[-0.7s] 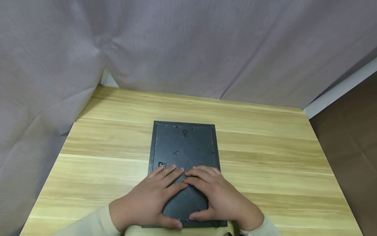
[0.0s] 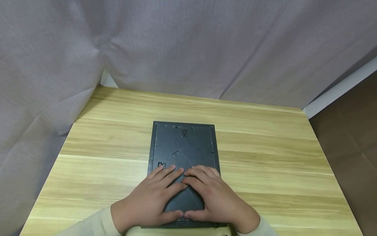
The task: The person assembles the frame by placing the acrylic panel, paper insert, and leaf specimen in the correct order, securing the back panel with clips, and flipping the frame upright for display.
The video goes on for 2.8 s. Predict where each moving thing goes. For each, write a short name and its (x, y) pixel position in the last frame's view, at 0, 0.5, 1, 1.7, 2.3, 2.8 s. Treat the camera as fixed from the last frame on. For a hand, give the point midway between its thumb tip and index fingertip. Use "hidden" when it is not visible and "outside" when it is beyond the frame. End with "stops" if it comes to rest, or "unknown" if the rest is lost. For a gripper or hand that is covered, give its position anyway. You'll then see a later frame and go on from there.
left hand: (192, 198) (190, 199) (183, 202) (187, 206) (184, 207) (184, 209)
right hand: (188, 197) (190, 199) (197, 201) (193, 203) (193, 204) (197, 206)

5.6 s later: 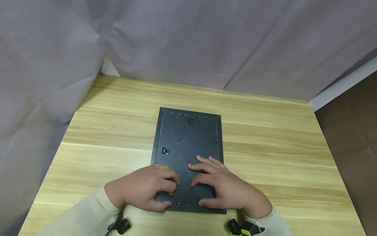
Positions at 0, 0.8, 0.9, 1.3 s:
left hand: (178, 200) (182, 192) (178, 168) (164, 147)
right hand: (201, 196) (203, 194) (207, 181) (224, 153)

